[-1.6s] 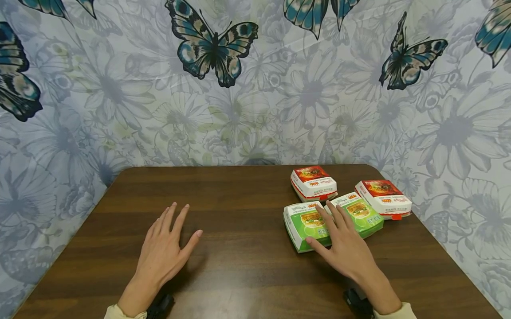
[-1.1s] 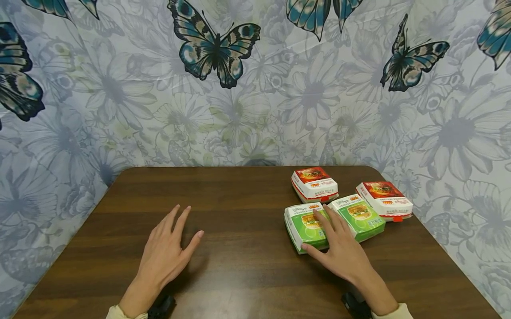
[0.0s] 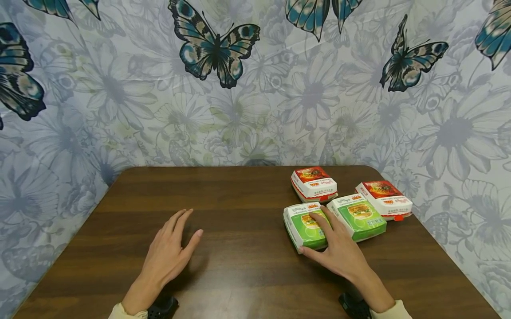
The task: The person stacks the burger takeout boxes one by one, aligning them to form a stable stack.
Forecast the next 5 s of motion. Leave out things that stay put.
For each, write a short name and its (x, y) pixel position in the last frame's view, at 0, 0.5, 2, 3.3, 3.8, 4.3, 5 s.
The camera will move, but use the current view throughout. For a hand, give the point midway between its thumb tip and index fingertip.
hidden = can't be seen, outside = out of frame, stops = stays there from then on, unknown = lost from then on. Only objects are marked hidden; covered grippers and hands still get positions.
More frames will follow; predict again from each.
green and white burger box: (308, 227) (307, 227) (306, 225) (301, 226) (298, 228) (296, 230) (291, 234)
left hand: (195, 221) (195, 221) (199, 225) (205, 229) (208, 231) (210, 233) (214, 235)
right hand: (305, 231) (305, 231) (304, 231) (302, 235) (299, 238) (298, 241) (294, 246)

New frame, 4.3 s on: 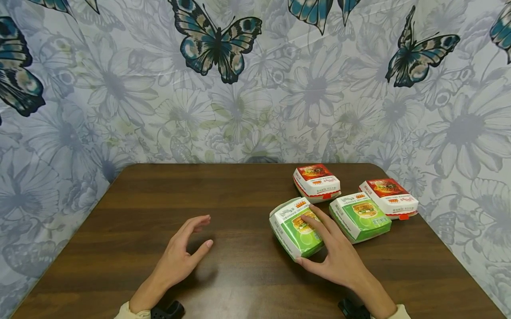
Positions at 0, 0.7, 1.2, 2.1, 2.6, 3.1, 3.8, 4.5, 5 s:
green and white burger box: (297, 229) (292, 232) (288, 235) (286, 240) (285, 241) (283, 244) (280, 247) (276, 252) (275, 255)
left hand: (210, 230) (214, 232) (217, 235) (224, 241) (227, 242) (230, 243) (234, 244) (239, 247) (242, 253)
right hand: (299, 239) (295, 244) (293, 248) (291, 253) (290, 254) (288, 256) (285, 260) (283, 264) (281, 268)

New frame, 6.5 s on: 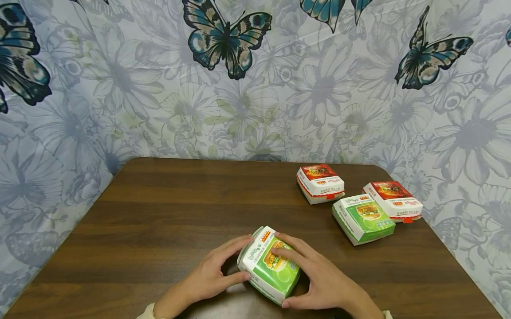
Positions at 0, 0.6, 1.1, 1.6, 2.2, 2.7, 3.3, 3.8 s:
green and white burger box: (269, 264) (269, 264) (268, 256) (267, 253) stops
right hand: (277, 279) (276, 279) (279, 269) (281, 265) (283, 264) (283, 262) (283, 262) (286, 258)

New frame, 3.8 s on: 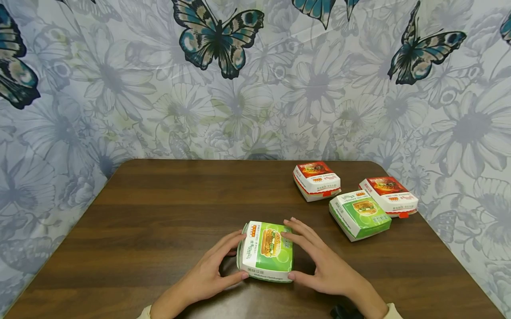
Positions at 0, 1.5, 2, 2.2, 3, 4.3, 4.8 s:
right hand: (284, 256) (304, 232) (312, 227) (316, 224) (329, 217) (345, 210) (348, 209)

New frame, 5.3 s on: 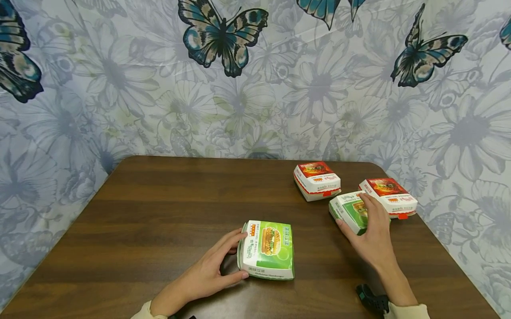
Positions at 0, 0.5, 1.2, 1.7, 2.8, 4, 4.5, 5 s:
green and white burger box: (360, 214) (359, 215) (359, 215) (358, 215) (356, 215) (353, 212) (350, 210) (347, 210)
left hand: (247, 255) (247, 255) (246, 255) (246, 255) (244, 249) (248, 244) stops
right hand: (351, 209) (353, 210) (356, 211) (362, 211) (363, 212) (361, 209) (358, 210) (356, 211)

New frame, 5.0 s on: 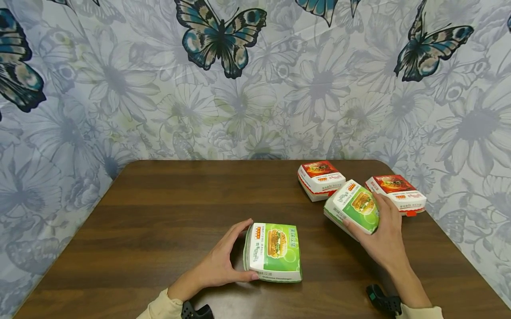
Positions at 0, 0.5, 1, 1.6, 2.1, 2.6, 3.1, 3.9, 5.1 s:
green and white burger box: (353, 209) (350, 208) (347, 208) (342, 211) (338, 213) (334, 216) (330, 217) (327, 218) (317, 226)
right hand: (362, 210) (359, 211) (357, 210) (352, 213) (348, 215) (343, 218) (338, 219) (334, 223) (323, 230)

